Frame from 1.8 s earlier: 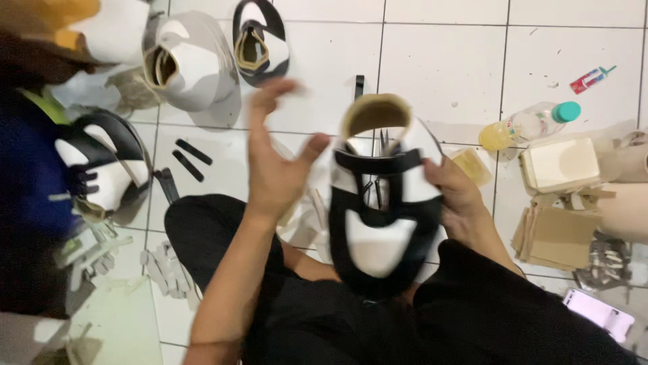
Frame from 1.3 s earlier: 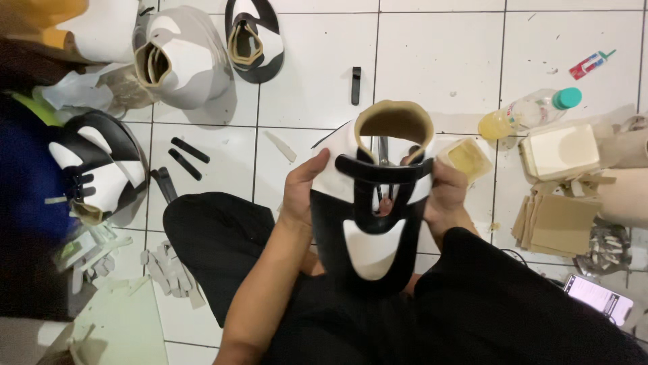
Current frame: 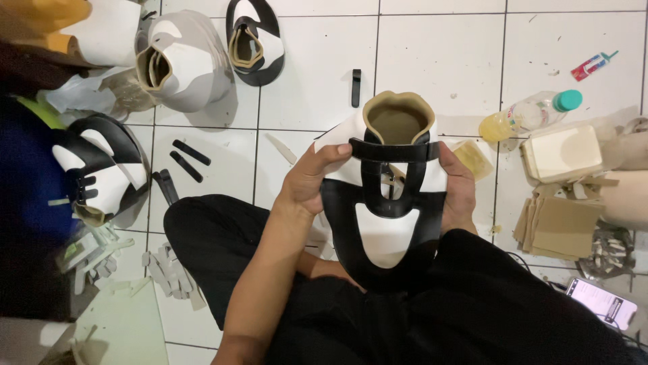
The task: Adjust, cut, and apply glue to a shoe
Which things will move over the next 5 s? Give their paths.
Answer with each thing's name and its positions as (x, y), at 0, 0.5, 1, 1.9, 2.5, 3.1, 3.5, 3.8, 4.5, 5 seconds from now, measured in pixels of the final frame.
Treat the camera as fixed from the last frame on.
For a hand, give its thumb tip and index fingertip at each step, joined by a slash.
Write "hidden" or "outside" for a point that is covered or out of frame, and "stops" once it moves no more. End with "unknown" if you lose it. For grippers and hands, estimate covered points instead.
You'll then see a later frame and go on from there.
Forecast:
black and white shoe upper with straps: (385, 188) (391, 190) (392, 194) (284, 192) (282, 163) (329, 186) (311, 183) (322, 186) (329, 185) (336, 189)
black strap: (355, 88) (355, 88) (355, 88) (349, 85) (410, 157) (432, 189) (409, 192) (397, 179) (400, 208) (385, 212)
left hand: (356, 163)/(368, 140) (363, 156)/(370, 141) (355, 181)/(367, 170) (250, 182)/(283, 176) (273, 162)/(289, 137) (293, 173)/(335, 169) (300, 176)/(307, 154) (312, 191)/(316, 160) (307, 179)/(328, 162) (317, 219)/(344, 190)
right hand: (437, 144)/(416, 139) (444, 148)/(415, 143) (427, 170)/(417, 153) (340, 78)/(347, 60) (422, 117)/(433, 126) (426, 171)/(444, 152) (437, 202)/(410, 164) (428, 197)/(410, 167) (431, 221)/(425, 211) (412, 229)/(412, 213)

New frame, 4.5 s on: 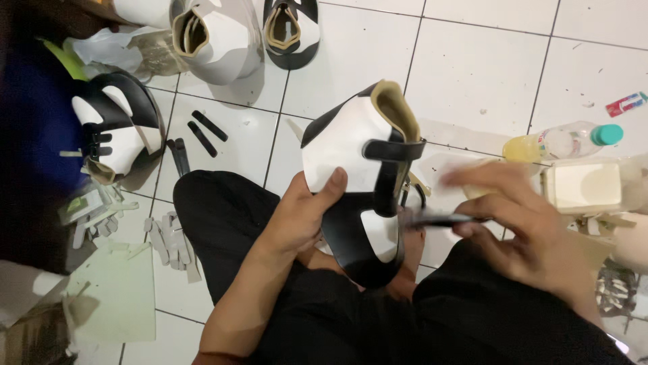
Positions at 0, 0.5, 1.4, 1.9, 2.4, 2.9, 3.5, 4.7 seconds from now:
black and white shoe upper with straps: (360, 182) (374, 188) (380, 192) (378, 195) (364, 191) (379, 189) (438, 170) (448, 152)
black strap: (443, 219) (425, 220) (429, 222) (426, 216) (407, 205) (395, 207) (447, 201) (478, 185)
left hand: (342, 174)/(360, 159) (355, 216)/(378, 191) (379, 235)/(374, 234) (385, 219)/(382, 200) (344, 197)/(357, 172) (326, 201)/(354, 175) (418, 194)/(394, 171) (447, 202)/(412, 226)
right hand: (461, 235)/(456, 224) (439, 240)/(441, 224) (438, 238)/(441, 232) (432, 236)/(434, 235) (442, 220)/(435, 223) (439, 201)/(437, 195) (441, 217)/(451, 202) (450, 181)/(488, 169)

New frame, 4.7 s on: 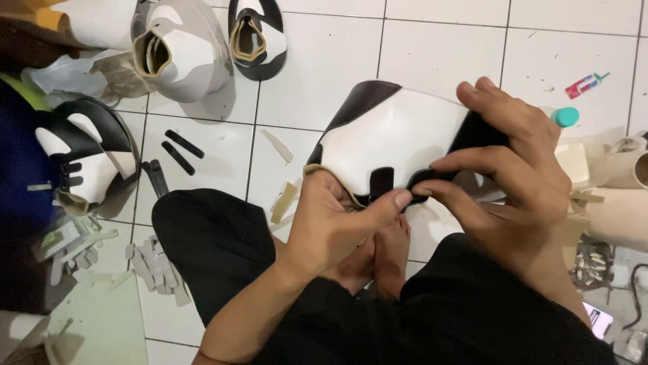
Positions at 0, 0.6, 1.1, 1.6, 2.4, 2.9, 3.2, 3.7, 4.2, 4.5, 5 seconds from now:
black and white shoe upper with straps: (405, 152) (399, 156) (398, 155) (391, 152) (375, 189) (369, 210) (375, 212) (386, 214) (383, 182) (370, 191) (378, 195)
black strap: (423, 185) (420, 190) (418, 192) (403, 186) (363, 182) (365, 196) (365, 197) (369, 201) (380, 169) (373, 174) (376, 190)
left hand: (409, 200)/(378, 227) (412, 212)/(407, 181) (410, 211)/(402, 192) (403, 195)/(387, 198) (362, 221)/(365, 145) (363, 211)/(354, 199) (371, 218)/(350, 201) (382, 218)/(374, 197) (311, 153)/(367, 169) (326, 155)/(351, 151) (337, 178)/(361, 168)
right hand: (411, 179)/(444, 165) (412, 188)/(440, 173) (416, 188)/(438, 180) (404, 184)/(421, 179) (391, 183)/(392, 159) (391, 197)/(388, 163) (388, 200)/(399, 169) (379, 208)/(385, 169) (412, 176)/(403, 143) (413, 171)/(401, 163) (422, 179)/(411, 160)

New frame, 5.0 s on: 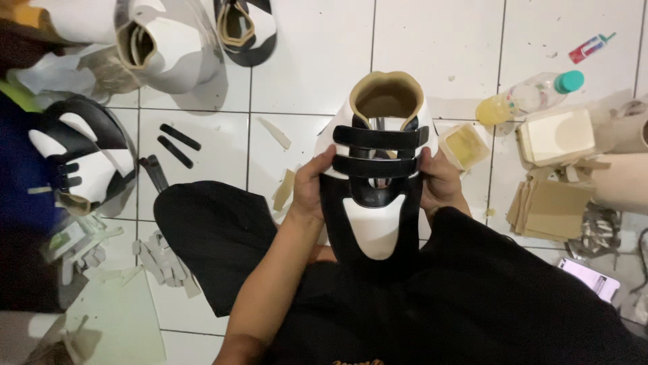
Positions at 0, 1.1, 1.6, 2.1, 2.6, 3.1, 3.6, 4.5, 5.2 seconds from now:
black and white shoe upper with straps: (377, 172) (375, 166) (375, 168) (374, 182) (356, 199) (293, 190) (44, 178) (77, 174) (77, 174)
black strap: (375, 167) (375, 154) (377, 155) (372, 176) (339, 209) (176, 203) (15, 197) (43, 182) (43, 182)
black and white strapless shoe upper: (246, 26) (246, 26) (246, 26) (246, 26) (246, 26) (246, 26) (246, 26) (246, 26) (253, 14)
left hand: (334, 157)/(358, 146) (341, 149)/(347, 130) (343, 152)/(347, 128) (313, 143)/(346, 135) (322, 160)/(337, 171) (261, 198)/(259, 178) (59, 230)/(58, 213) (222, 128)/(207, 105) (263, 48)/(261, 47)
right hand: (422, 154)/(409, 135) (417, 144)/(407, 131) (426, 154)/(409, 141) (429, 133)/(402, 144) (434, 137)/(389, 155) (300, 233)/(290, 203) (318, 223)/(303, 208) (344, 202)/(336, 192) (369, 197)/(366, 196)

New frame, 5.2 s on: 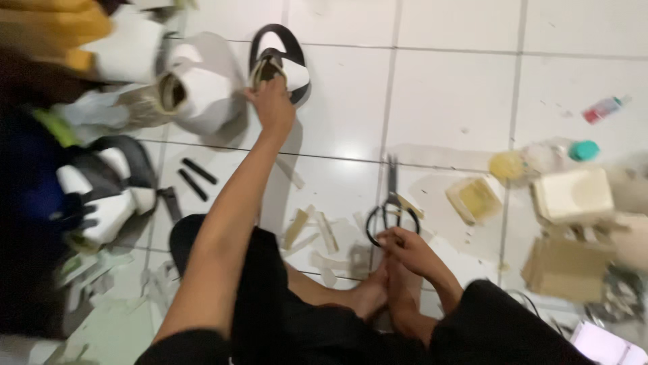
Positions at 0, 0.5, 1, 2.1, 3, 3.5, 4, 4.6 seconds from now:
black and white strapless shoe upper: (279, 65) (339, 128) (343, 130) (325, 143) (337, 218) (326, 181) (351, 189) (350, 191)
black and white strapless shoe upper: (279, 67) (339, 129) (336, 121) stops
small white glue brush: (471, 228) (471, 228) (471, 228) (505, 207) (482, 222) (490, 224) (502, 225) (500, 235)
left hand: (287, 97)/(285, 96) (346, 176)/(337, 157) (328, 176)/(316, 165) (274, 174)/(299, 171) (330, 234)/(342, 227) (357, 212)/(357, 185) (363, 210)/(360, 184) (344, 201)/(364, 185)
right hand: (381, 245)/(379, 243) (431, 243)/(432, 240) (433, 238)/(435, 237) (512, 221)/(515, 209) (478, 225)/(485, 220) (499, 230)/(503, 233) (505, 230)/(514, 225) (507, 242)/(510, 242)

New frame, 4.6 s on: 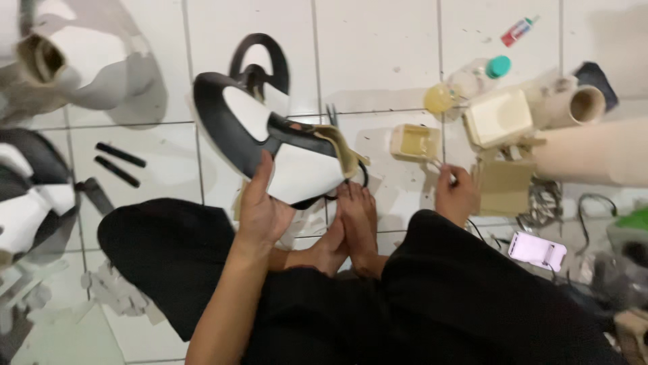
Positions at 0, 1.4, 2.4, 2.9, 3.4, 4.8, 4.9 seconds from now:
black and white strapless shoe upper: (273, 142) (282, 149) (289, 151) (292, 152) (288, 150) (285, 164) (285, 164)
small white glue brush: (439, 169) (376, 188) (375, 180) (381, 186) (487, 169) (412, 179) (396, 184)
left hand: (268, 154)/(288, 134) (326, 199)/(344, 158) (327, 194)/(347, 153) (325, 190)/(346, 158) (310, 188)/(314, 140) (350, 208)/(327, 146) (350, 207)/(332, 150)
right hand: (446, 174)/(448, 174) (389, 202)/(392, 189) (379, 185)/(378, 180) (375, 189)/(379, 183) (521, 191)/(514, 170) (391, 185)/(395, 173) (380, 184)/(379, 179)

